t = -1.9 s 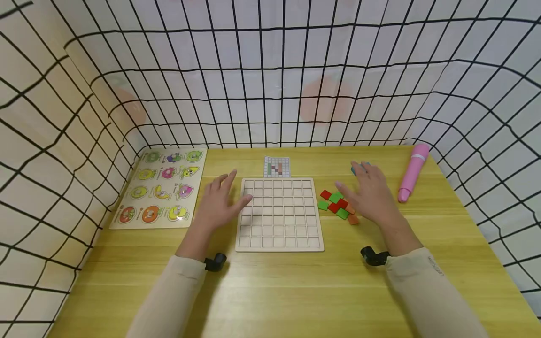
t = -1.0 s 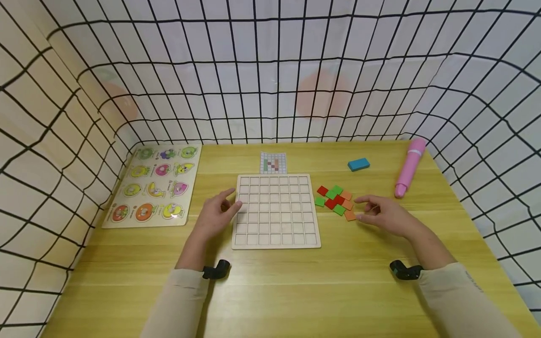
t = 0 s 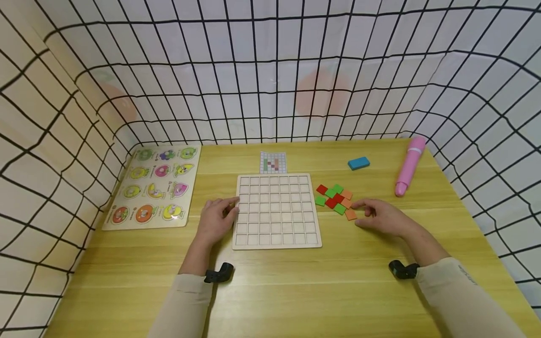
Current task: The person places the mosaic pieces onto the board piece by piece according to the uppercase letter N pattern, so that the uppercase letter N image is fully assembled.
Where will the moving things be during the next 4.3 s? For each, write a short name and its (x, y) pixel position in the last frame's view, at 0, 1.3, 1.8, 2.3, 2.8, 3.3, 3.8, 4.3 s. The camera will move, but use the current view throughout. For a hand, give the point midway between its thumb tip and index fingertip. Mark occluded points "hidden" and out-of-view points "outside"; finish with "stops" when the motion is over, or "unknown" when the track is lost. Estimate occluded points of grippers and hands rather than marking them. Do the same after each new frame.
orange square tile: (351, 214) (352, 216) (335, 210) (311, 204) (294, 200) (286, 198) stops
right hand: (355, 215) (355, 217) (339, 210) (314, 204) (297, 201) (290, 198) stops

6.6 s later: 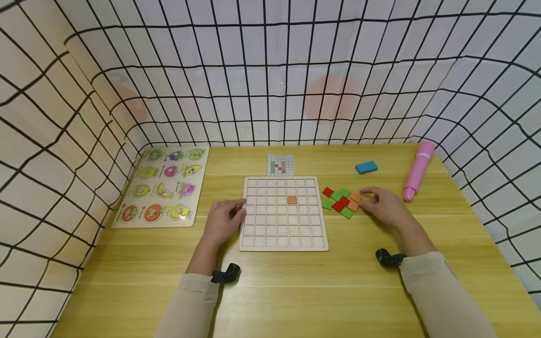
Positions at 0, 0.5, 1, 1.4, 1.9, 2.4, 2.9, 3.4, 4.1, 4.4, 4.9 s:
orange square tile: (356, 197) (356, 196) (356, 196) (357, 197) (356, 197) (347, 193) (325, 197) (306, 203) (293, 208) stops
right hand: (361, 197) (360, 197) (359, 198) (360, 199) (360, 198) (349, 194) (329, 199) (310, 205) (297, 209) stops

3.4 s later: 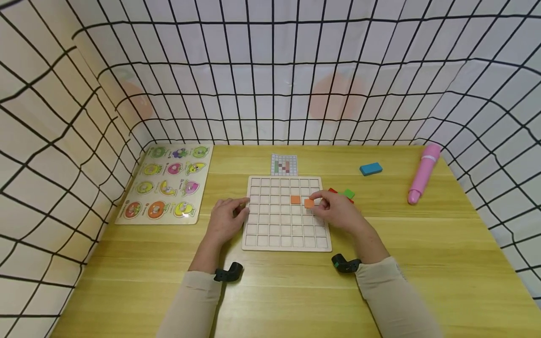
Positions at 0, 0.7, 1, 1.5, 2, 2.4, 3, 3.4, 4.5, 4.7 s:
orange square tile: (309, 204) (296, 208) stops
right hand: (313, 205) (300, 209) (301, 209) (301, 209) (301, 209) (314, 207) (345, 207) (355, 210) (363, 207) (363, 207)

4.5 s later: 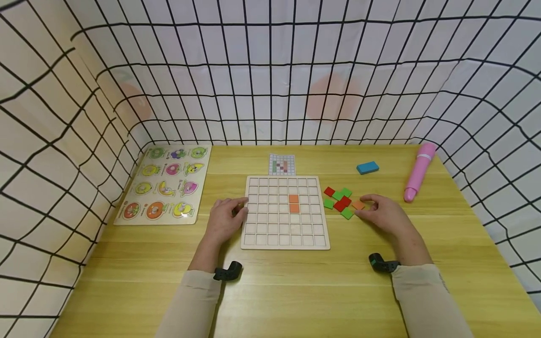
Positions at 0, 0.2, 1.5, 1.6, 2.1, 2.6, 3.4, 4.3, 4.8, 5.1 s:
orange square tile: (358, 205) (359, 205) (358, 204) (355, 203) (334, 204) (314, 210) (295, 217) stops
right hand: (360, 205) (360, 206) (360, 204) (358, 203) (337, 205) (317, 211) (298, 217) (330, 210) (344, 212) (341, 212)

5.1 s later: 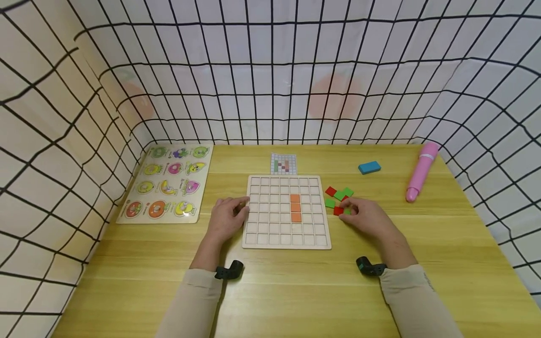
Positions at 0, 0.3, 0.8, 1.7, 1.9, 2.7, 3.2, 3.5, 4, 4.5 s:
red square tile: (338, 211) (338, 211) (338, 212) (334, 212) (327, 213) (303, 226) (297, 228) stops
right hand: (342, 212) (342, 212) (342, 211) (337, 213) (331, 216) (307, 230) (301, 230) (302, 229) (328, 210) (346, 207)

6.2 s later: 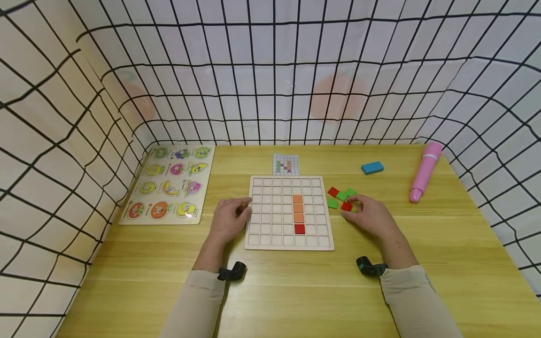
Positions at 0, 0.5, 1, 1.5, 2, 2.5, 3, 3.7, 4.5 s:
red square tile: (347, 207) (347, 207) (344, 206) (327, 208) (311, 213) (297, 216) (289, 217) stops
right hand: (347, 207) (348, 208) (347, 207) (330, 210) (314, 216) (299, 218) (291, 218) (291, 219) (317, 202)

